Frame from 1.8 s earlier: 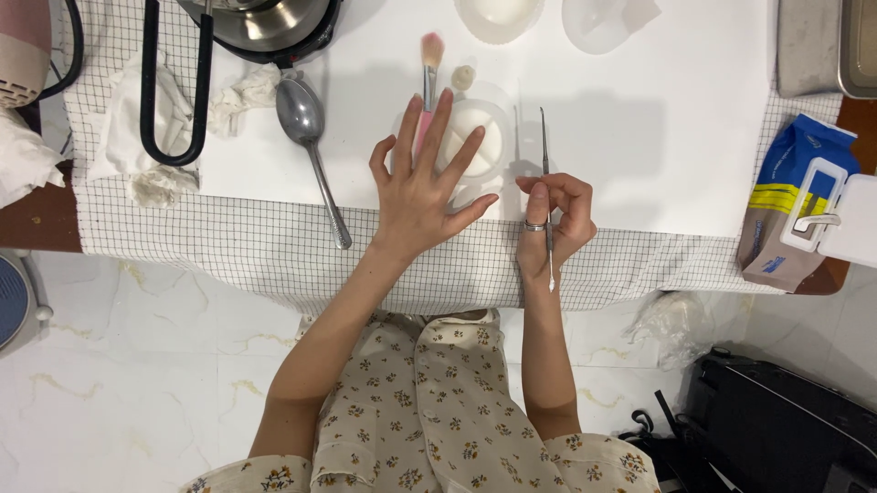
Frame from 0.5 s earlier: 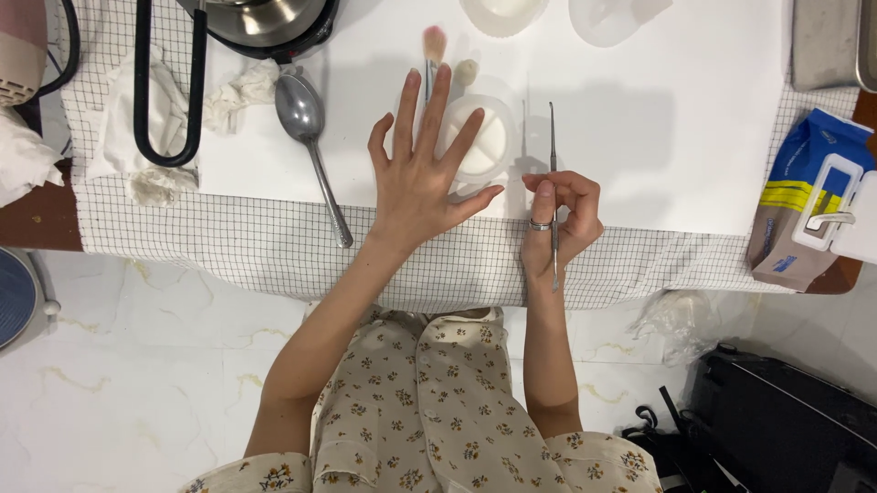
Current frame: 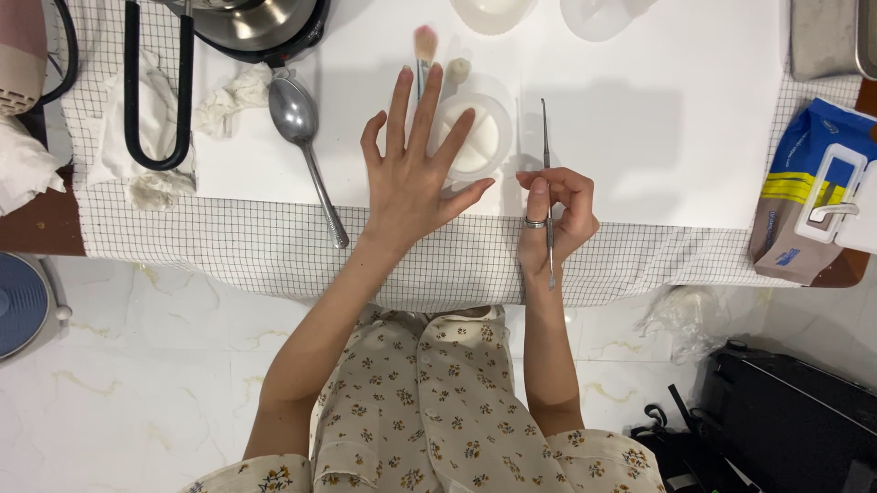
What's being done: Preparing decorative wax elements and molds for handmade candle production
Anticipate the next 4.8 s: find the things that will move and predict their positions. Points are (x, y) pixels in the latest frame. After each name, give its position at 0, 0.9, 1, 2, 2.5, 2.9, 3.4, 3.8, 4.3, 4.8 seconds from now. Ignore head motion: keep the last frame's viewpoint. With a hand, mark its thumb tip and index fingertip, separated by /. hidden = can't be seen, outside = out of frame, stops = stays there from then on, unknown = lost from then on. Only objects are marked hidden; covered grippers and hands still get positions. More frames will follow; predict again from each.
thin metal sculpting tool: (548, 193) (549, 192) (549, 192) (547, 181) (514, 217) (522, 215) (560, 295) (582, 268) (598, 277) (485, 325)
left hand: (498, 175)/(470, 110) (511, 177)/(488, 131) (511, 176)/(488, 130) unknown
right hand: (543, 179)/(546, 176) (543, 179)/(544, 175) (543, 179)/(545, 175) (542, 163)/(533, 155) (496, 210)/(496, 210) (504, 221)/(503, 220) (541, 281)/(549, 285) (529, 252)/(550, 254) (554, 258)/(562, 276) (457, 324)/(460, 329)

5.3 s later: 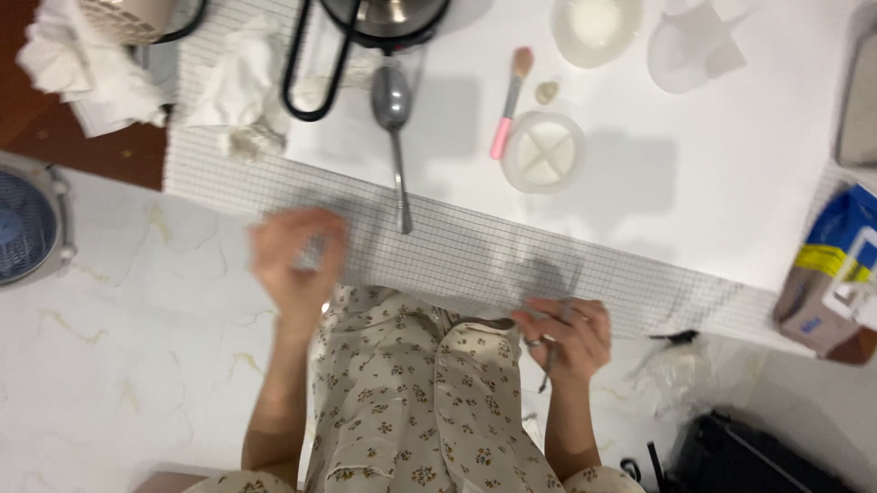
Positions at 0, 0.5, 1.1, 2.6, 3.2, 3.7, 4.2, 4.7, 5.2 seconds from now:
thin metal sculpting tool: (555, 340) (559, 308) (611, 178) (588, 154) (624, 162) (642, 171) (640, 172) (625, 175) (630, 175)
round silicone mold with cross-divided white wax: (544, 152) (544, 152) (544, 152) (543, 158) (543, 160) (542, 159) (541, 166) stops
left hand: (341, 223)/(341, 226) (202, 93)/(204, 97) (505, 226)/(511, 163) (551, 186)/(552, 100) (564, 202)/(548, 105) (565, 202)/(548, 106) (562, 219)/(556, 106) (545, 214)/(551, 111) (564, 196)/(558, 152)
right hand: (523, 310)/(533, 324) (525, 290)/(532, 309) (529, 207)/(621, 148) (507, 191)/(592, 116) (561, 185)/(627, 127) (618, 165)/(647, 134) (635, 167)/(644, 133) (599, 176)/(591, 157) (610, 177)/(608, 161)

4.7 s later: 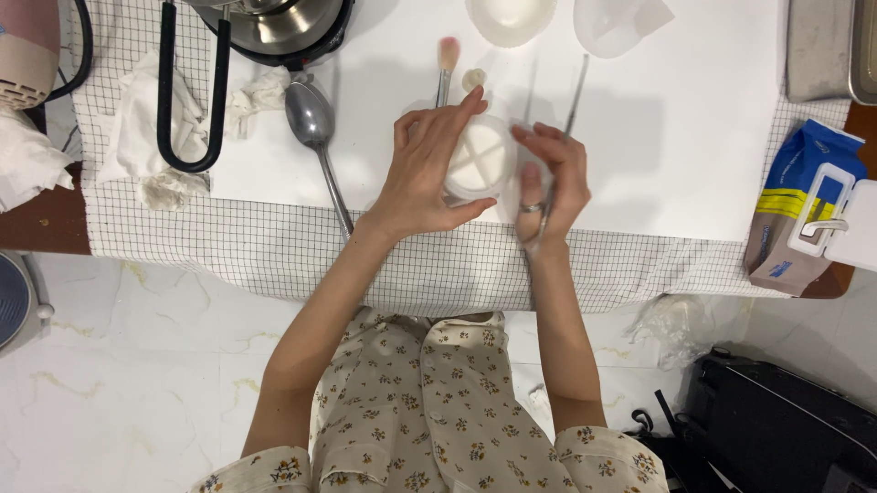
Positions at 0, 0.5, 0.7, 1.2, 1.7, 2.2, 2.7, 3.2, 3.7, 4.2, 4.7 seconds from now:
thin metal sculpting tool: (560, 155) (566, 154) (566, 154) (570, 153) (569, 153) (570, 153) (568, 153) (567, 153) (566, 154) (548, 172) (521, 178)
left hand: (494, 203)/(476, 98) (507, 184)/(491, 140) (503, 181)/(480, 135) (507, 181)/(482, 133) (508, 183)/(485, 133) (508, 194)/(500, 131) (508, 194)/(501, 137) (504, 187)/(489, 134) (498, 180)/(480, 130) (483, 208)/(478, 180) (484, 210)/(477, 176)
right hand: (533, 161)/(524, 141) (544, 160)/(543, 142) (544, 161)/(540, 142) (546, 162)/(544, 143) (548, 161)/(543, 144) (546, 162)/(544, 143) (545, 161)/(541, 144) (542, 160)/(539, 145) (544, 161)/(540, 145) (528, 175)/(513, 168) (506, 197)/(493, 183)

